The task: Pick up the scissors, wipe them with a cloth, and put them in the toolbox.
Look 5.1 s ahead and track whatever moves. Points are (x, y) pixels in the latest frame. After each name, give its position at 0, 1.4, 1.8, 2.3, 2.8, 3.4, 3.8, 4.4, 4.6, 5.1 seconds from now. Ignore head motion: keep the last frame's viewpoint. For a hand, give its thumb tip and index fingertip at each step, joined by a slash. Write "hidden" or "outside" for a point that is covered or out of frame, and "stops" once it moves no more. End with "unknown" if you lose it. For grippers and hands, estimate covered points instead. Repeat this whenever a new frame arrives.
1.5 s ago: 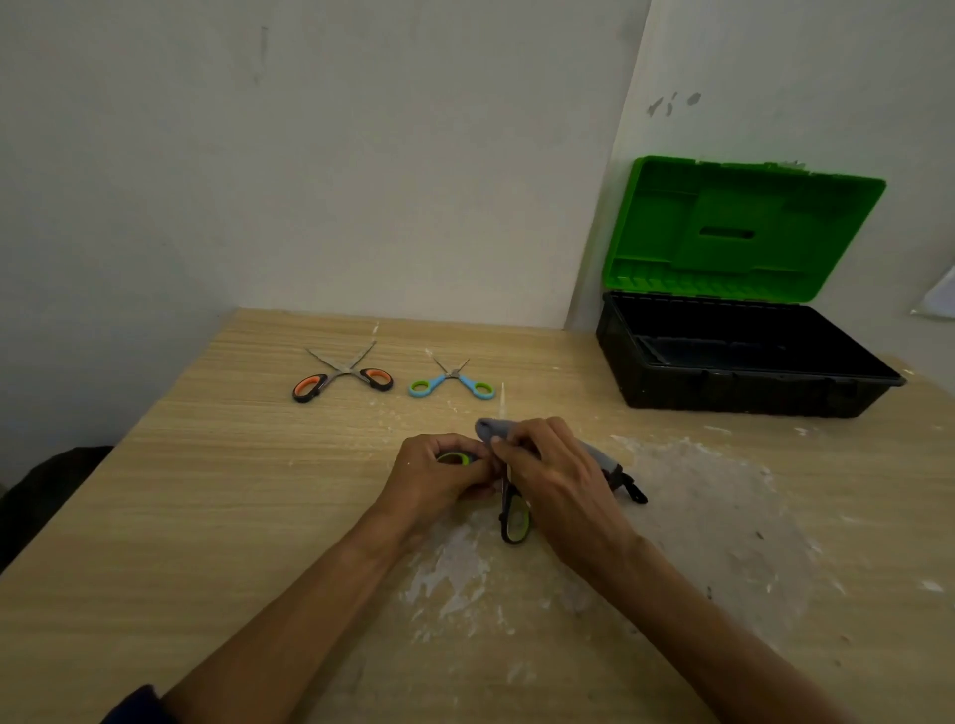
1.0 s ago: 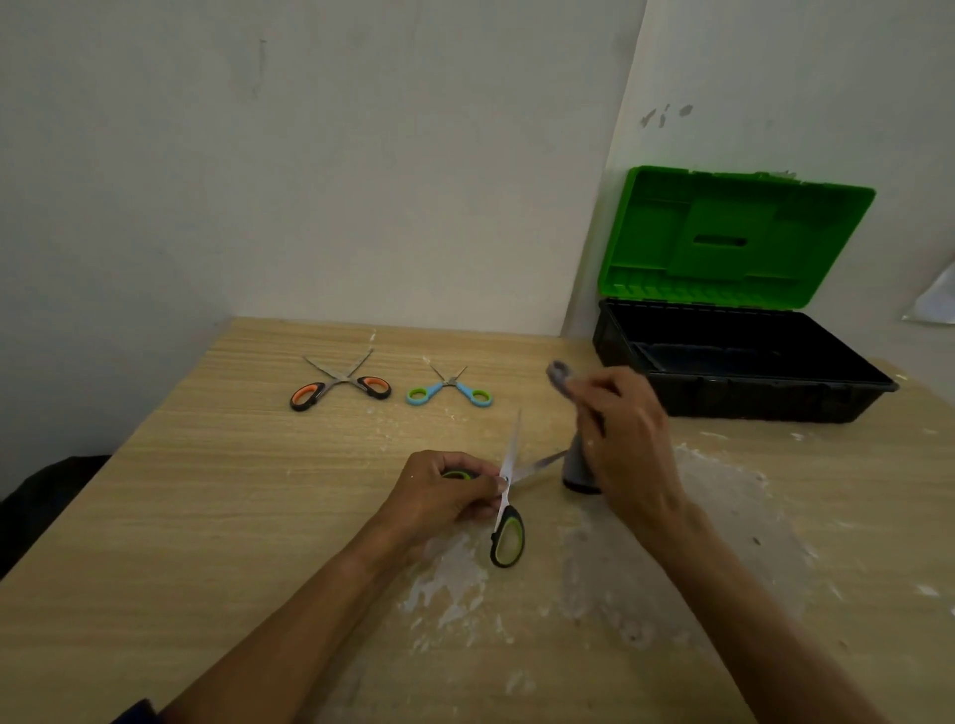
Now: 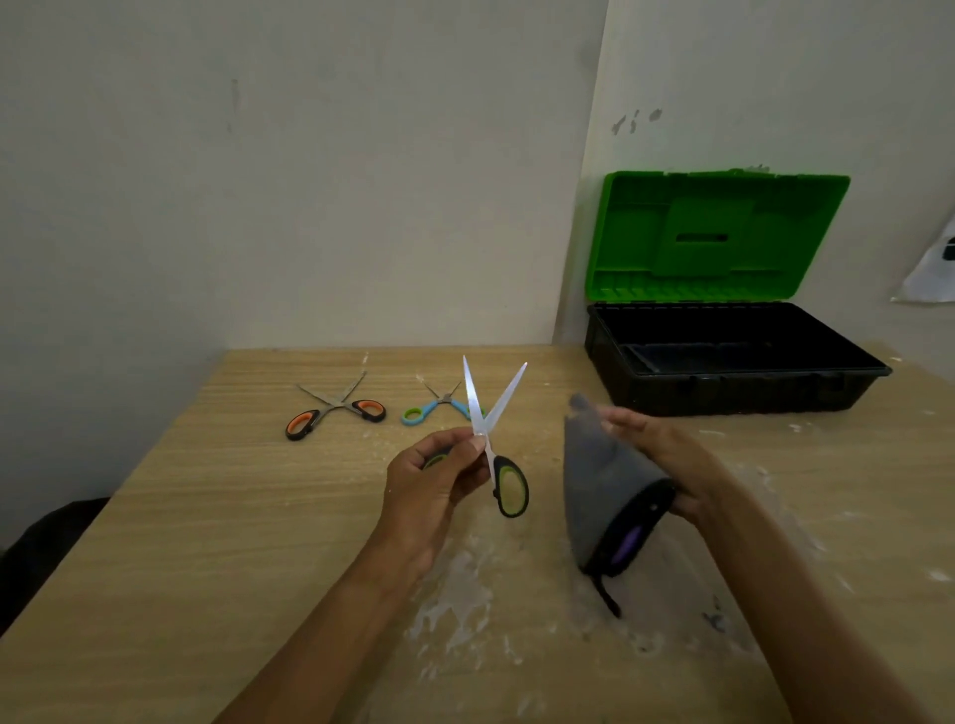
black and green scissors: (483, 437) (685, 339) (712, 357) (696, 364) stops
blue and green scissors: (443, 400) (443, 400) (443, 400) (443, 400) (443, 400) (443, 400) (448, 400) (489, 419) (497, 432) (487, 446)
gray cloth with black trim: (609, 493) (579, 546) (579, 546) (579, 546) (581, 539) (548, 473) (551, 475) (561, 453) (565, 435) (512, 424)
left hand: (480, 445)/(481, 437) (651, 371)/(652, 375) (630, 437)/(612, 405) (629, 424)/(609, 409) (578, 477)/(559, 456) (476, 383)/(459, 379) (428, 394)/(433, 391) (472, 432)/(476, 422) (487, 425)/(488, 428) (502, 433)/(495, 445)
right hand: (600, 427)/(580, 415) (701, 344)/(690, 350) (742, 354)/(738, 362) (724, 359)/(740, 354) (586, 434)/(590, 453) (526, 425)/(527, 420) (532, 426)/(532, 422) (555, 389)/(547, 386) (552, 383)/(556, 368) (516, 442)/(515, 411)

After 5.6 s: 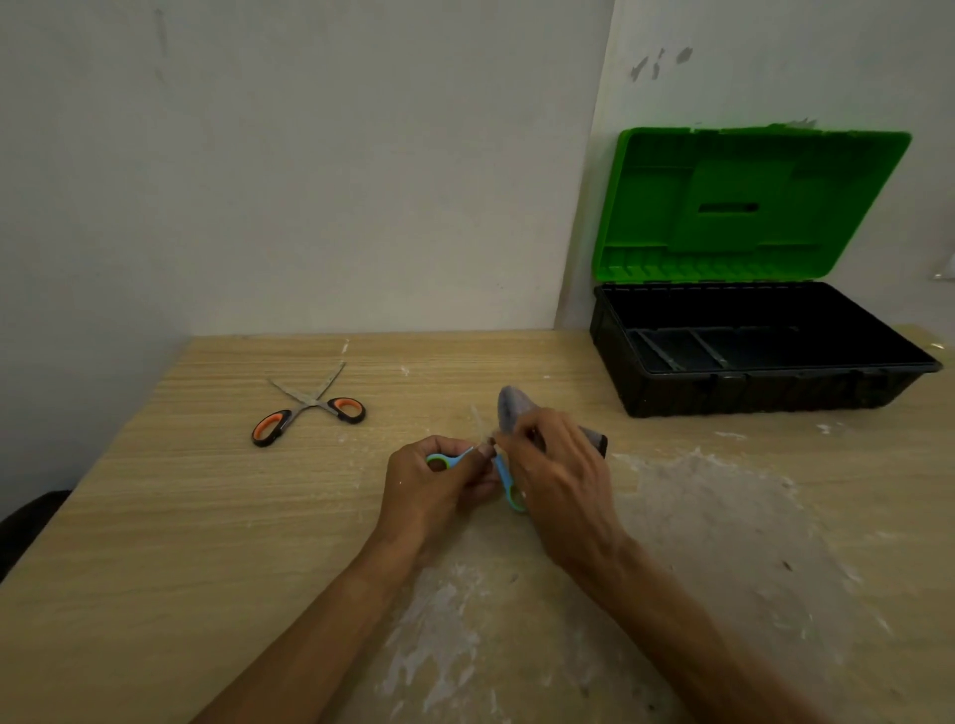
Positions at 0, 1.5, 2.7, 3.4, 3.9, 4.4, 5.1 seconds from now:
blue and green scissors: (489, 449) (474, 456) (495, 471) (489, 468) (490, 463) (486, 436) (484, 436)
gray cloth with black trim: (525, 418) (486, 432) (505, 423) (505, 422) (503, 420) (571, 414) (519, 396)
left hand: (487, 447)/(479, 458) (483, 459)/(473, 460) (498, 485)/(464, 467) (494, 471)/(461, 457) (493, 470)/(458, 455) (490, 452)/(442, 435) (490, 444)/(463, 446)
right hand: (507, 472)/(510, 443) (483, 456)/(483, 433) (513, 461)/(498, 434) (498, 471)/(488, 443) (508, 456)/(503, 435) (566, 392)/(606, 364) (511, 449)/(504, 411)

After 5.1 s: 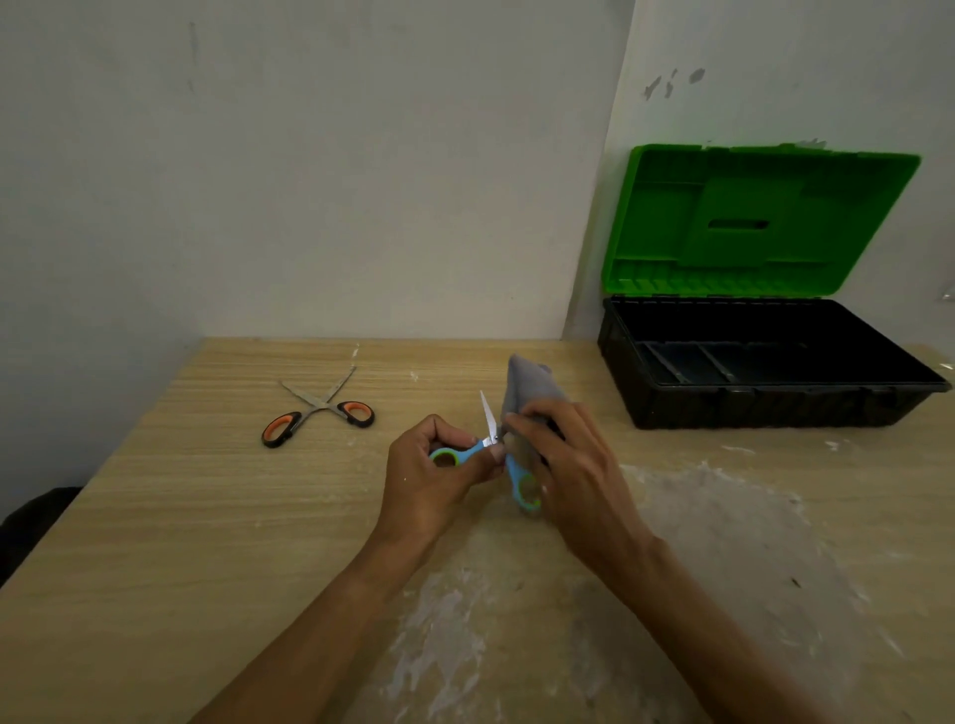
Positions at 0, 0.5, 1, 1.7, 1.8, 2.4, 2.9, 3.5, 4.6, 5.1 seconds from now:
blue and green scissors: (494, 442) (468, 404) (528, 381) (663, 354) (715, 329) (769, 370) stops
black and orange scissors: (321, 408) (321, 408) (321, 408) (321, 408) (321, 408) (321, 408) (321, 408) (321, 408) (495, 396) (454, 417)
gray cloth with black trim: (530, 403) (553, 494) (576, 504) (576, 504) (576, 504) (576, 504) (576, 504) (550, 502) (548, 510) (548, 510)
left hand: (500, 450)/(472, 452) (474, 415)/(445, 426) (499, 407)/(509, 396) (631, 414)/(625, 383) (627, 450)/(612, 409) (624, 462)/(605, 442) (608, 447)/(602, 440) (420, 425)/(413, 403) (471, 423)/(463, 419) (469, 432)/(481, 438)
right hand: (521, 456)/(514, 418) (595, 453)/(588, 448) (552, 406)/(550, 397) (648, 357)/(646, 354) (705, 327)/(703, 325) (771, 360)/(787, 354) (778, 333)/(790, 342) (514, 456)/(524, 430) (531, 409)/(511, 436) (546, 412)/(538, 458)

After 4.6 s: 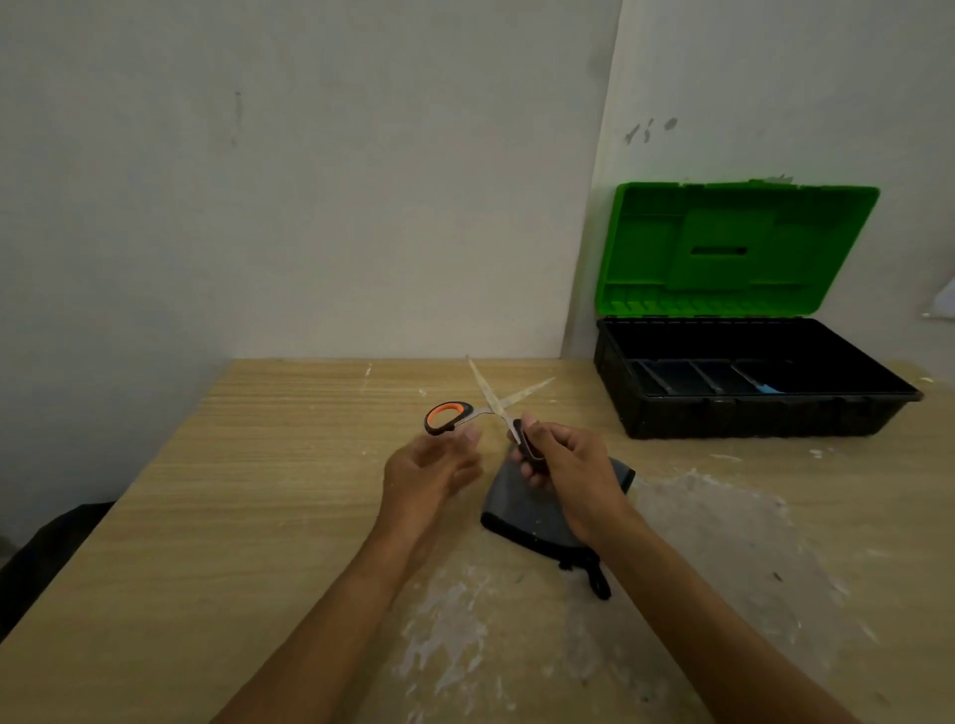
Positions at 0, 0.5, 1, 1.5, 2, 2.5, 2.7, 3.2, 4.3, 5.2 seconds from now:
black and orange scissors: (497, 409) (459, 429) (449, 420) (467, 411) (480, 419) (471, 417) (483, 430) (497, 427) (495, 448) (499, 446)
gray cloth with black trim: (545, 509) (545, 509) (578, 468) (556, 421) (512, 439) (647, 417) (555, 449) (573, 464) (556, 465) (555, 454)
left hand: (473, 427)/(466, 427) (472, 437)/(483, 443) (451, 428)/(463, 435) (471, 435)/(463, 418) (479, 451)/(485, 430) (466, 439)/(465, 424) (483, 450)/(485, 433) (493, 452)/(490, 433) (495, 469)/(500, 454) (487, 470)/(492, 452)
right hand: (527, 416)/(510, 441) (540, 417)/(534, 461) (600, 419)/(618, 427) (556, 434)/(543, 378) (537, 476)/(498, 417) (644, 381)/(658, 348) (541, 439)/(545, 405) (569, 441)/(568, 404) (526, 444)/(521, 429) (545, 440)/(530, 406)

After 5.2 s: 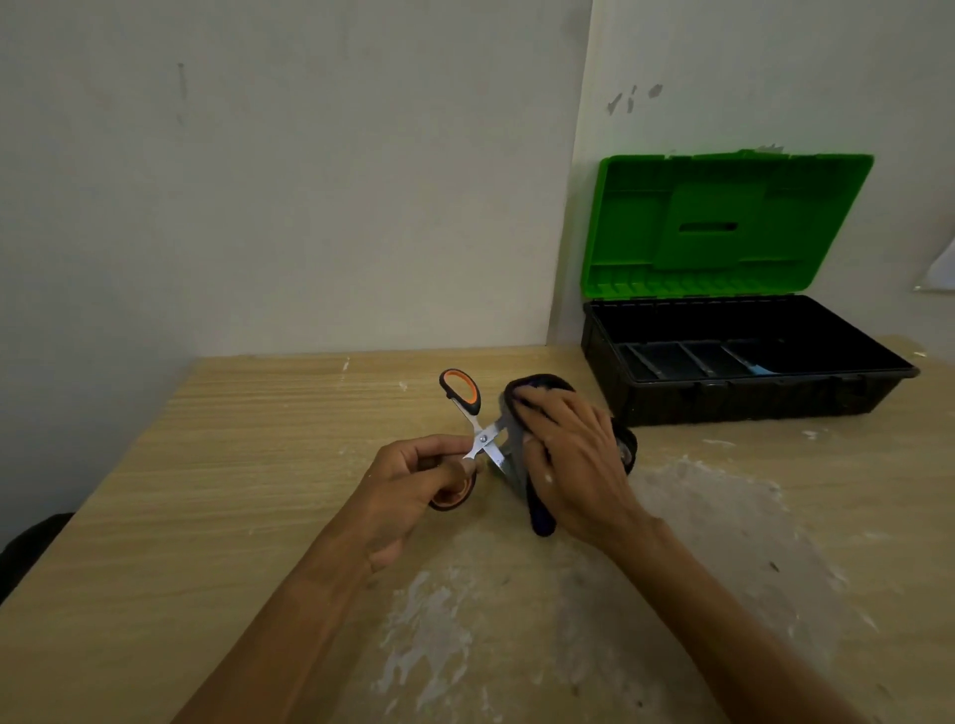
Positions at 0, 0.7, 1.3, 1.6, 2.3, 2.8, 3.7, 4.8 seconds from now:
black and orange scissors: (483, 439) (457, 417) (421, 396) (454, 409) (431, 396) (471, 416) (437, 375) (520, 434)
gray cloth with black trim: (540, 448) (533, 452) (527, 449) (516, 458) (561, 448) (530, 443) (558, 523) (548, 508)
left hand: (468, 467)/(473, 448) (458, 451)/(473, 431) (423, 426)/(421, 406) (453, 436)/(455, 417) (426, 427)/(425, 406) (467, 456)/(476, 437) (441, 416)/(444, 390) (519, 486)/(522, 450)
right hand: (529, 434)/(512, 397) (495, 482)/(460, 425) (527, 445)/(511, 387) (516, 420)/(496, 387) (592, 376)/(586, 372) (492, 480)/(474, 423) (551, 412)/(539, 418) (554, 385)/(543, 398)

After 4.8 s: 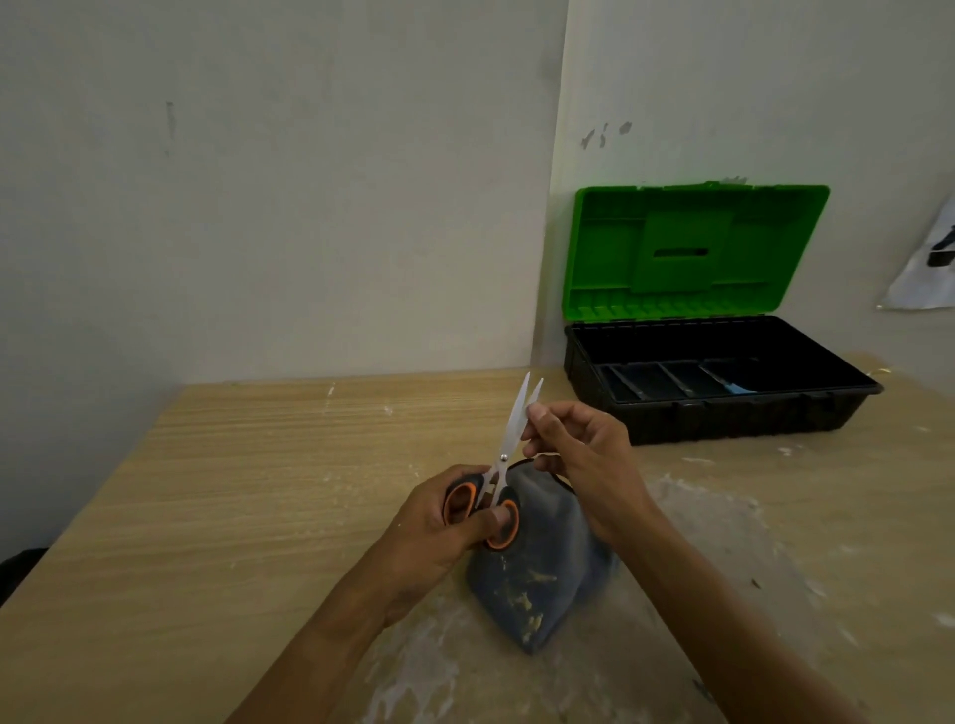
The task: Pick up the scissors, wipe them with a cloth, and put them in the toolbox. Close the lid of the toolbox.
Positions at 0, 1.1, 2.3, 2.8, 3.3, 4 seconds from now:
black and orange scissors: (503, 458) (685, 376) (689, 389) (689, 389) (689, 389) hidden
green toolbox lid: (685, 252) (685, 252) (690, 243) (700, 235) (764, 259) (739, 333)
left hand: (503, 510)/(506, 474) (542, 412)/(532, 388) (589, 312)/(563, 287) (610, 245)/(575, 211) (634, 288)/(614, 296) (638, 391)/(610, 396)
right hand: (535, 409)/(525, 422) (677, 367)/(689, 375) (720, 235)/(730, 194) (757, 201)/(748, 179) (820, 283)/(819, 273) (797, 405)/(803, 390)

